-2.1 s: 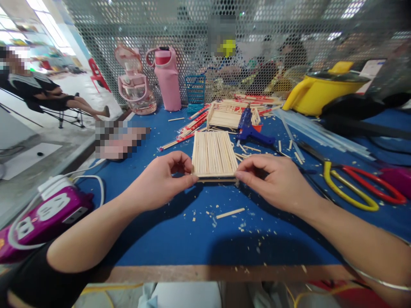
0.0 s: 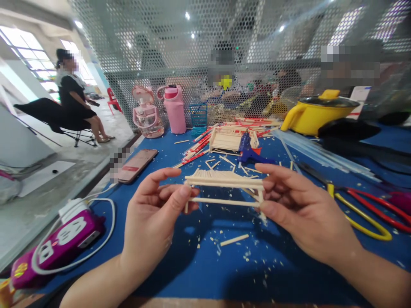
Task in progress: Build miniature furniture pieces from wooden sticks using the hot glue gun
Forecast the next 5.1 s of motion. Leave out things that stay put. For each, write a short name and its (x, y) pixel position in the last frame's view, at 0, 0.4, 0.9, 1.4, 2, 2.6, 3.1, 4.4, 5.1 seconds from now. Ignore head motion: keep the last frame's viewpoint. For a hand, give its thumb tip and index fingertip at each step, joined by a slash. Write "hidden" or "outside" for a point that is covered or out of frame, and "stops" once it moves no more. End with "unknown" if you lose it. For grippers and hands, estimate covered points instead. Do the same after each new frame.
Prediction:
wooden stick platform with short legs: (225, 184) (223, 182) (222, 182) (223, 183) (220, 184) (212, 205) (212, 204) (214, 204) (215, 210)
left hand: (189, 186)/(179, 171) (188, 185)/(185, 172) (190, 186)/(187, 172) (189, 185)/(186, 174) (186, 192)/(181, 173) (185, 233)/(186, 223) (184, 234)/(187, 223) (193, 235)/(191, 226) (189, 240)/(193, 231)
right hand: (258, 198)/(257, 169) (257, 199)/(250, 171) (259, 199)/(250, 169) (258, 202)/(248, 176) (256, 212)/(249, 180) (243, 234)/(230, 218) (242, 232)/(231, 218) (243, 231)/(237, 224) (250, 228)/(239, 228)

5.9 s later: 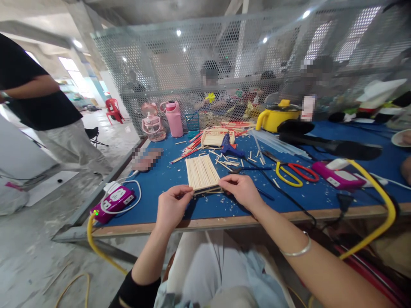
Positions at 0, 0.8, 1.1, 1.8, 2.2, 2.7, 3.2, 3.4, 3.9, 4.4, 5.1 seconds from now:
wooden stick platform with short legs: (203, 173) (203, 173) (202, 173) (202, 172) (202, 171) (203, 171) (203, 174) (203, 174) (201, 172) (181, 178) (204, 188)
left hand: (192, 191)/(192, 190) (194, 190)/(193, 190) (192, 193)/(193, 190) (198, 189)/(193, 168) (201, 188)/(199, 170) (201, 188)/(194, 167) (178, 183)/(176, 184) (176, 189)/(186, 200) (189, 188)/(180, 172) (158, 178)/(145, 163) (174, 170)/(173, 170)
right hand: (220, 182)/(219, 184) (218, 182)/(219, 184) (218, 182)/(219, 184) (217, 182)/(219, 184) (227, 171)/(221, 171) (224, 178)/(229, 175) (229, 172)/(231, 176) (228, 178)/(233, 185) (228, 188)/(229, 171) (219, 189)/(214, 176) (236, 197)/(234, 184)

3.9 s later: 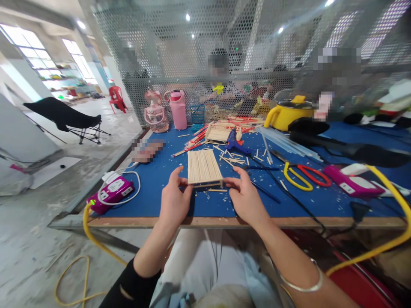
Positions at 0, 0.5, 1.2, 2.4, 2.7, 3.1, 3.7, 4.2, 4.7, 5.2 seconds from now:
wooden stick platform with short legs: (204, 168) (183, 173) (206, 185) (206, 185) (209, 184) (216, 179) (217, 182) (218, 181) (207, 174) (210, 178)
left hand: (190, 184)/(182, 167) (157, 171)/(145, 154) (176, 164)/(175, 163) (157, 165)/(163, 161) (187, 187)/(176, 168) (197, 155)/(200, 154) (206, 156)/(204, 158) (200, 148)/(198, 151) (193, 161)/(192, 155) (180, 152)/(180, 155)
right hand: (232, 186)/(233, 169) (222, 187)/(217, 173) (240, 196)/(238, 183) (225, 208)/(241, 175) (236, 163)/(230, 157) (217, 151)/(215, 159) (215, 165)/(213, 162) (213, 164)/(212, 162) (226, 148)/(227, 146) (237, 145)/(234, 138)

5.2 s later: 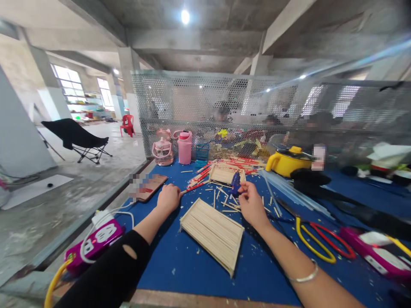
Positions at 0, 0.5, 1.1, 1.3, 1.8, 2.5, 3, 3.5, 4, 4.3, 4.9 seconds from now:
long wooden chopstick: (195, 187) (212, 194) (221, 164) (251, 163) (260, 188) (251, 191) (227, 205) (234, 211) (217, 209) (216, 210) (214, 212)
long wooden chopstick: (195, 188) (213, 196) (226, 164) (257, 164) (265, 187) (254, 191) (230, 202) stops
red and clear chopstick wrapper: (191, 190) (202, 196) (230, 180) (250, 179) (215, 182) (184, 184) (190, 185) (181, 186) stops
left hand: (182, 192)/(181, 194) (175, 213)/(173, 210) (241, 187)/(238, 187) (258, 185)/(258, 190) (218, 189)/(218, 191) (183, 188)/(183, 194) (186, 193)/(195, 191) (220, 214)/(224, 219) (198, 200)/(197, 200) (198, 201)/(198, 201) (195, 204)/(195, 204)
right hand: (242, 194)/(239, 186) (236, 206)/(256, 185) (243, 200)/(237, 208) (255, 192)/(246, 201) (280, 177)/(260, 185) (250, 184)/(242, 189) (238, 205)/(225, 199) (245, 209)/(242, 211) (237, 214)/(237, 222) stops

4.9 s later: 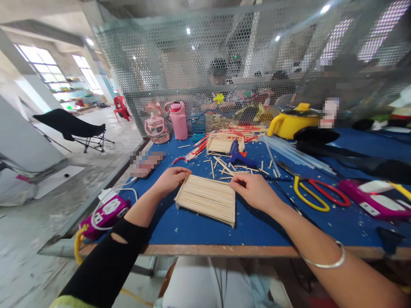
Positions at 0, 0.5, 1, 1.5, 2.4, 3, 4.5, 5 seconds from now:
wooden stick platform with short legs: (207, 198) (207, 199) (205, 201) (206, 200) (204, 202) (203, 223) (207, 223) (217, 240)
long wooden chopstick: (211, 180) (210, 180) (211, 180) (210, 180) (205, 178) (205, 197) (206, 210) (215, 207)
left hand: (192, 174)/(193, 174) (195, 174)/(193, 171) (194, 175)/(191, 171) (191, 174)/(191, 168) (173, 181)/(171, 169) (178, 198)/(175, 180) (186, 207)/(184, 208) (189, 207)/(187, 210)
right hand: (232, 181)/(232, 187) (229, 184)/(228, 187) (232, 183)/(233, 189) (232, 184)/(231, 189) (235, 201)/(232, 194) (221, 218)/(224, 212) (226, 218)/(228, 214) (240, 209)/(235, 206)

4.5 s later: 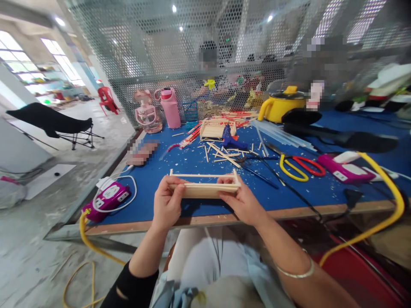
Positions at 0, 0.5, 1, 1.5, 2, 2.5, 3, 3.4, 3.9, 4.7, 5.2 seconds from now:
wooden stick platform with short legs: (202, 188) (209, 194) (207, 196) (205, 199) (205, 196) (203, 197) (204, 192) (204, 190) (200, 192) (198, 183) (198, 185)
long wooden chopstick: (202, 185) (209, 181) (206, 174) (201, 176) (200, 175) (200, 173) (199, 174) (200, 172) (197, 172) (194, 167) (203, 166)
left hand: (183, 183)/(182, 185) (186, 182)/(185, 186) (184, 180)/(182, 184) (180, 179)/(176, 182) (178, 181)/(177, 185) (181, 174)/(178, 179) (183, 183)/(184, 174) (186, 174)/(188, 176) (186, 175)/(183, 173) (167, 170)/(165, 168) (202, 164)/(205, 167)
right hand: (220, 190)/(221, 187) (231, 179)/(227, 179) (227, 175)/(224, 178) (232, 178)/(224, 177) (229, 175)/(227, 178) (227, 172)/(221, 175) (220, 172)/(218, 169) (221, 170)/(218, 166) (219, 170)/(218, 162) (224, 145)/(223, 143) (236, 144)/(239, 132)

